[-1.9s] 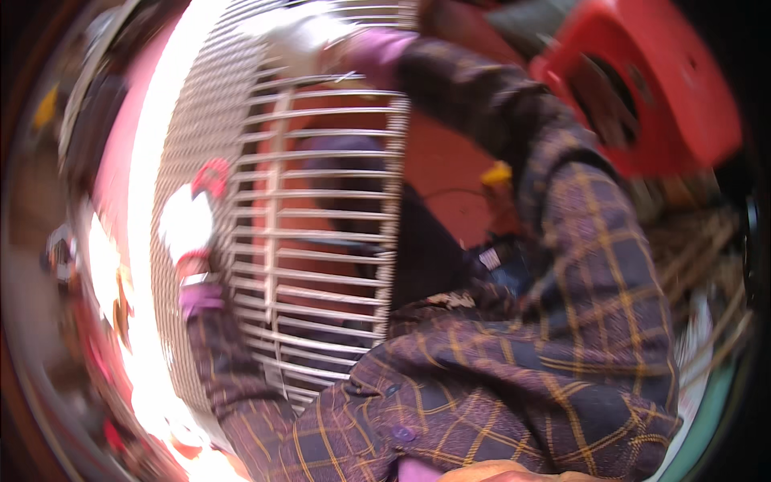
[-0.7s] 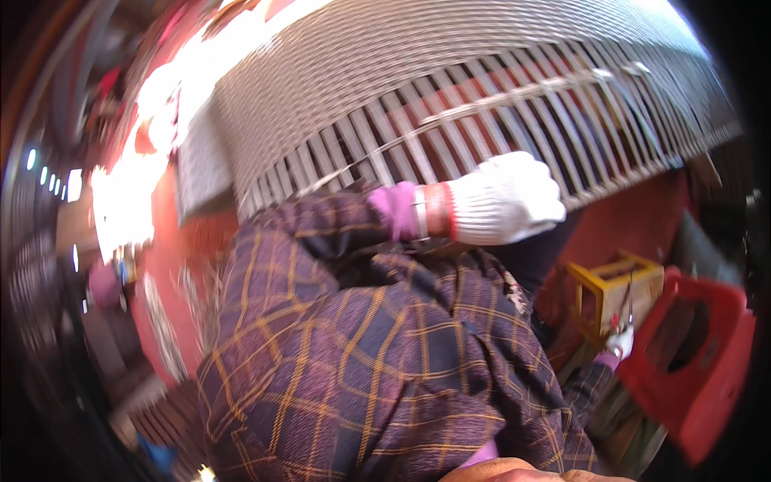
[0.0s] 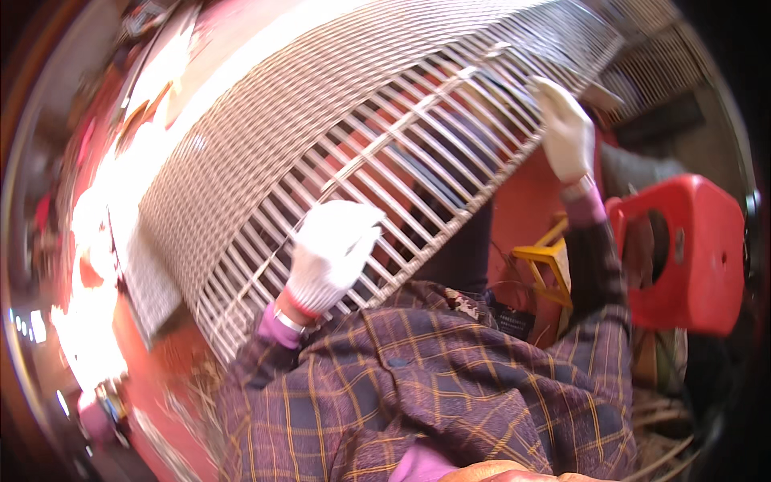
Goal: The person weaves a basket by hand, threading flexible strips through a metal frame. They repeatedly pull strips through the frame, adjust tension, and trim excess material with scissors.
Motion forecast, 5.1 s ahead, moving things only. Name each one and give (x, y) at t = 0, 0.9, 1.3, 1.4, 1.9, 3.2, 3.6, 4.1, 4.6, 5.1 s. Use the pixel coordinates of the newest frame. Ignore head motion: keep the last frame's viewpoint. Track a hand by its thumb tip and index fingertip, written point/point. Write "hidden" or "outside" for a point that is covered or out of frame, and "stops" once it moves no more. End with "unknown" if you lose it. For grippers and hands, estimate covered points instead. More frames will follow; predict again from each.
beige plastic rattan weaving strip: (404, 124) (372, 168) (375, 158) (375, 160) (323, 217) (238, 284) (235, 283) (224, 271) (229, 251) (224, 248)
left hand: (377, 232)/(382, 217) (352, 241)/(357, 221) (353, 245)/(359, 226) (353, 243)/(358, 225) (237, 314)/(230, 303) (212, 327)/(204, 321) (212, 326)/(201, 317) (197, 313)/(191, 309) (199, 295)/(193, 292) (204, 305)/(205, 302)
right hand: (543, 100)/(538, 87) outside (548, 10)/(548, 3) (526, 38)/(523, 29) (503, 53)/(495, 46) (238, 291)/(217, 292) (236, 294)/(223, 296) (226, 279)/(220, 274) (216, 256)/(212, 251) (208, 250)/(207, 242)

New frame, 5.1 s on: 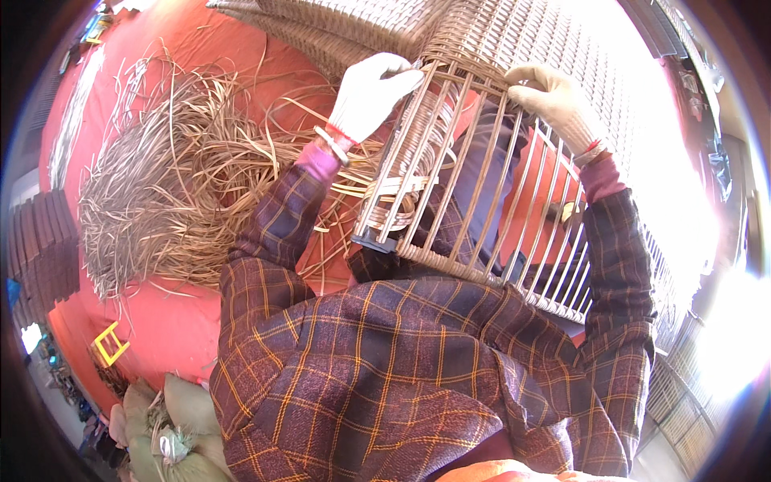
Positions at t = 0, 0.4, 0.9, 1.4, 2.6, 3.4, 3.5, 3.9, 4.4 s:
beige plastic rattan weaving strip: (488, 89) (491, 95) (480, 91) (483, 102) (455, 77) (506, 140) (528, 141) (514, 227) (537, 209)
left hand: (413, 75)/(407, 71) (441, 71)/(432, 63) (419, 62)/(423, 55) (390, 89)/(402, 79) (362, 65)/(371, 55) (392, 50)/(394, 38) (403, 48)/(404, 32) (458, 76)/(463, 67) (431, 67)/(440, 67)
right hand: (515, 89)/(508, 77) (512, 91)/(502, 82) (505, 96)/(496, 87) (514, 111)/(504, 102) (494, 90)/(479, 79) (508, 92)/(489, 78) (509, 89)/(491, 78) (486, 80)/(469, 69) (647, 239)/(657, 225)

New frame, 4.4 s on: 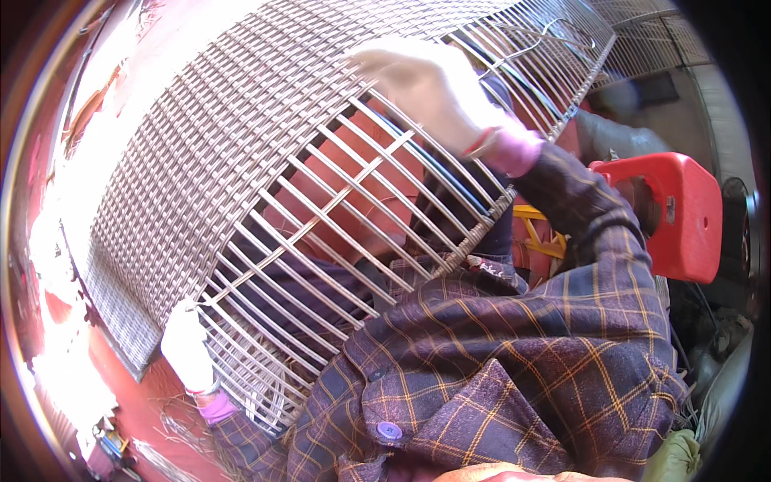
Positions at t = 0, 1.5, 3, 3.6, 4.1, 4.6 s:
beige plastic rattan weaving strip: (343, 193) (312, 182) (310, 165) (373, 119) (376, 97) (413, 75)
left hand: (188, 318)/(189, 302) (212, 292)/(208, 284) (269, 212)/(267, 202) (332, 154)/(333, 143) (350, 119)/(340, 123) (392, 98)/(382, 95)
right hand: (376, 86)/(356, 61) outside (343, 118)/(327, 126) (413, 77)/(398, 69) (408, 69)/(392, 70) (459, 30)/(448, 21)

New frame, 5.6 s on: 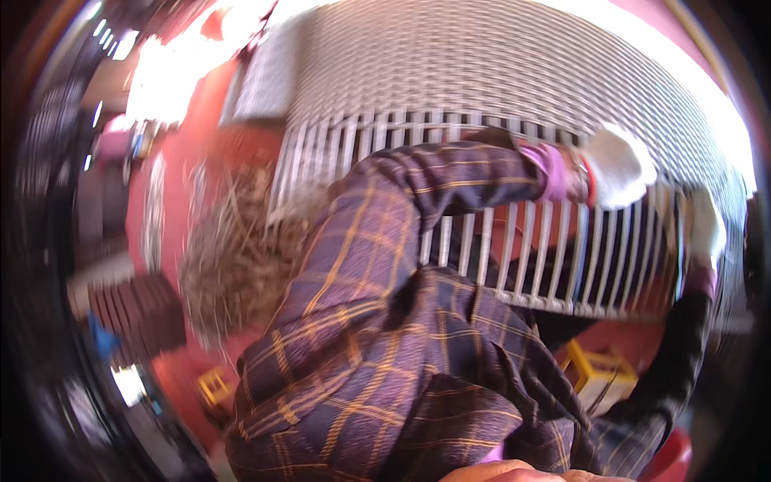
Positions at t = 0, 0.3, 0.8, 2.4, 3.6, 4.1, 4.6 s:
beige plastic rattan weaving strip: (530, 139) (481, 130) (560, 156) (413, 102) hidden hidden (416, 97)
left hand: (636, 185)/(625, 181) (583, 154)/(566, 153) (483, 141)/(495, 116) (392, 107)/(387, 96) unknown
right hand: (687, 190)/(690, 185) (711, 177)/(715, 170) (706, 176)/(710, 170) (440, 110)/(419, 84) (405, 172)/(377, 166) (403, 170)/(375, 167) (412, 171)/(380, 164)

